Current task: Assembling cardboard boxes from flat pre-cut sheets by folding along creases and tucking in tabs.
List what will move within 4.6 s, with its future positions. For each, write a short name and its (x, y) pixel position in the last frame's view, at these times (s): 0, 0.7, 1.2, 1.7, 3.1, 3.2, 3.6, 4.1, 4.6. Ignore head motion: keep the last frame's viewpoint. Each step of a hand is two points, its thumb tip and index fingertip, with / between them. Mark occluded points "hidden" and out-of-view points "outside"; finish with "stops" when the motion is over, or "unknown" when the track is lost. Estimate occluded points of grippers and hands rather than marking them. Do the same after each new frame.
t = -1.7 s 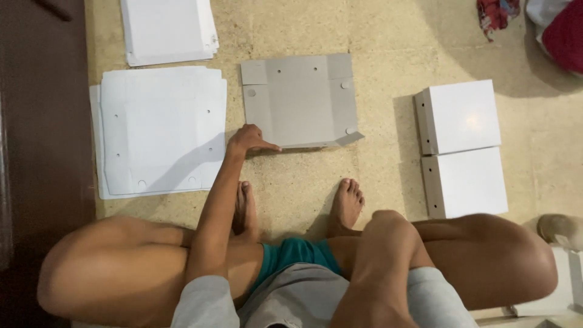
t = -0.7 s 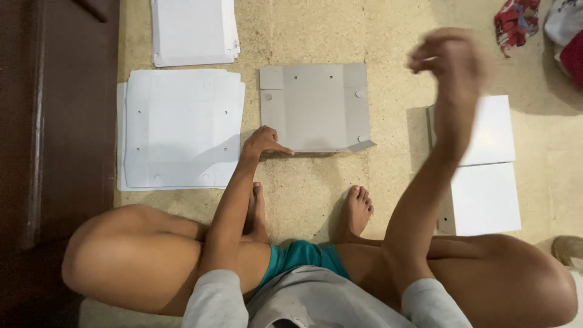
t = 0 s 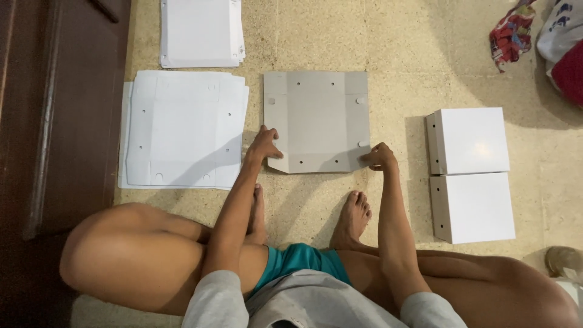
left hand: (283, 158)/(277, 139) (299, 175)/(289, 143) (292, 157)/(287, 145) (290, 142)/(281, 135) (285, 143)/(281, 125) (284, 144)/(280, 124) (284, 149)/(281, 125) (281, 148)/(280, 125) (285, 148)/(276, 126)
right hand: (362, 158)/(373, 152) (342, 169)/(347, 152) (346, 145)/(350, 144) (346, 148)/(349, 142) (340, 146)/(343, 133) (340, 147)/(346, 126) (337, 145)/(342, 120) (334, 115)/(343, 97) (334, 140)/(344, 125)

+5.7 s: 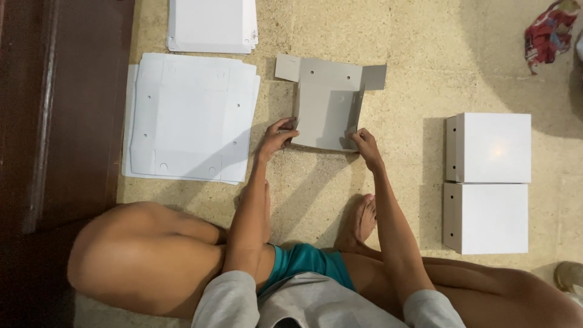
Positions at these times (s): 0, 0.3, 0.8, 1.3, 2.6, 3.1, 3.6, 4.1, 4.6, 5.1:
right hand: (349, 134)/(355, 136) (348, 134)/(356, 123) (349, 134)/(356, 123) (350, 134)/(355, 123) (352, 135)/(355, 124) (352, 135)/(356, 124) (351, 134)/(356, 124) (352, 134)/(355, 125) (352, 133)/(355, 124) (353, 115)/(379, 105)

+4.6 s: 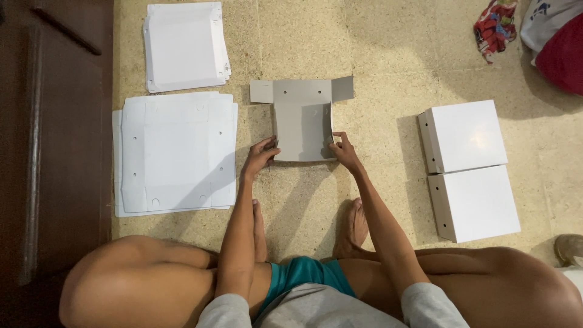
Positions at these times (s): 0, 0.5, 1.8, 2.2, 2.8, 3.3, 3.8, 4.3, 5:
gray pre-cut cardboard box blank: (303, 128) (305, 129) (307, 127) (306, 126) (306, 126) (306, 126) (307, 125) (306, 124) (298, 112)
left hand: (280, 149)/(275, 138) (281, 150)/(273, 141) (271, 150)/(268, 145) (273, 151)/(269, 148) (275, 150)/(270, 148) (274, 150)/(271, 146) (275, 143)/(270, 146) (273, 146)/(271, 147) (274, 148)/(265, 145)
right hand: (330, 144)/(332, 135) (326, 127)/(348, 114) (276, 161)/(277, 149) (277, 162)/(277, 148) (278, 161)/(276, 150) (278, 161)/(276, 151) (277, 161)/(277, 149) (275, 159)/(278, 149) (307, 158)/(306, 152)

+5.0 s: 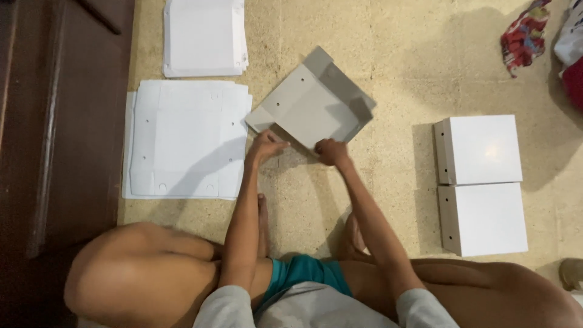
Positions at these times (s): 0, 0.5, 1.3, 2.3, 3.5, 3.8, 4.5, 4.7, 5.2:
gray pre-cut cardboard box blank: (314, 112) (319, 119) (319, 124) (319, 120) (314, 117) stops
left hand: (287, 146)/(279, 143) (304, 155)/(313, 148) (306, 145)/(306, 152) stops
right hand: (319, 158)/(318, 152) (345, 159)/(340, 154) (336, 159)/(331, 156) (324, 157)/(320, 149) (322, 153)/(321, 146) (320, 154)/(320, 148) (315, 153)/(314, 146) (326, 156)/(328, 154) (314, 156)/(318, 151)

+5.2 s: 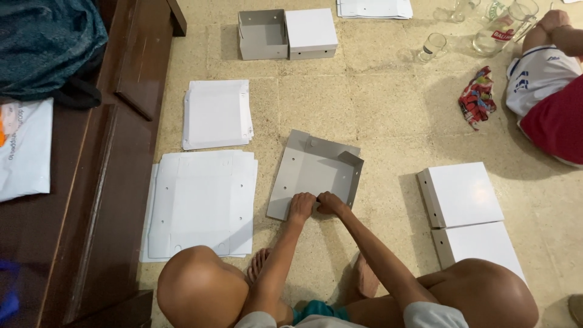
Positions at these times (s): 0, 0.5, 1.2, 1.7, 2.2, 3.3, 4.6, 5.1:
left hand: (310, 199)/(309, 206) (308, 200)/(311, 199) (309, 202)/(310, 203) (311, 199)/(310, 204) (310, 198)/(308, 206) (315, 200)/(312, 207) (313, 204)/(312, 204) (324, 237)/(318, 210)
right hand: (319, 211)/(323, 206) (323, 208)/(323, 203) (323, 208)/(323, 204) (327, 211)/(328, 208) (329, 212)/(332, 209) (319, 214)/(326, 214) (325, 227)/(329, 223) (340, 233)/(332, 218)

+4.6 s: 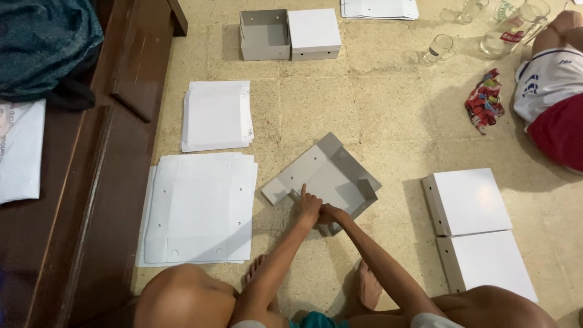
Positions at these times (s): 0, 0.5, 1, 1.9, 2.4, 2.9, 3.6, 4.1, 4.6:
left hand: (318, 205)/(316, 206) (328, 239)/(323, 212) (317, 226)/(317, 226) (316, 231)/(317, 228) (318, 231)/(318, 228) (319, 230)/(319, 228) (319, 232)/(320, 232) (322, 234)/(322, 232) (315, 230)/(316, 229)
right hand: (330, 229)/(333, 225) (345, 235)/(337, 220) (331, 226)/(330, 222) (346, 220)/(345, 217) (350, 220)/(350, 217) (341, 226)/(341, 222) (351, 228)/(349, 224) (344, 232)/(340, 225) (330, 236)/(328, 232)

